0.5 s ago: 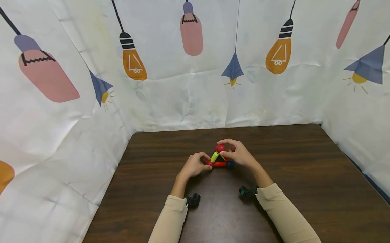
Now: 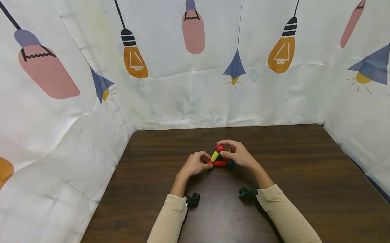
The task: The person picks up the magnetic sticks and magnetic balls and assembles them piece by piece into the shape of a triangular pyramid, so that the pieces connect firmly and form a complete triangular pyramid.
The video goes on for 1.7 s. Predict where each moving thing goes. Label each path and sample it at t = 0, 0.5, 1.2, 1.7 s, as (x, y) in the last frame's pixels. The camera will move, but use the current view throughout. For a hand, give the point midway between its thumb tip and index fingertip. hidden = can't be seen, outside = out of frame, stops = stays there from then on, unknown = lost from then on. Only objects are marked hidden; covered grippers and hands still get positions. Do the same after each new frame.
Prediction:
right hand: (214, 149) (217, 149) (225, 159) (224, 159)

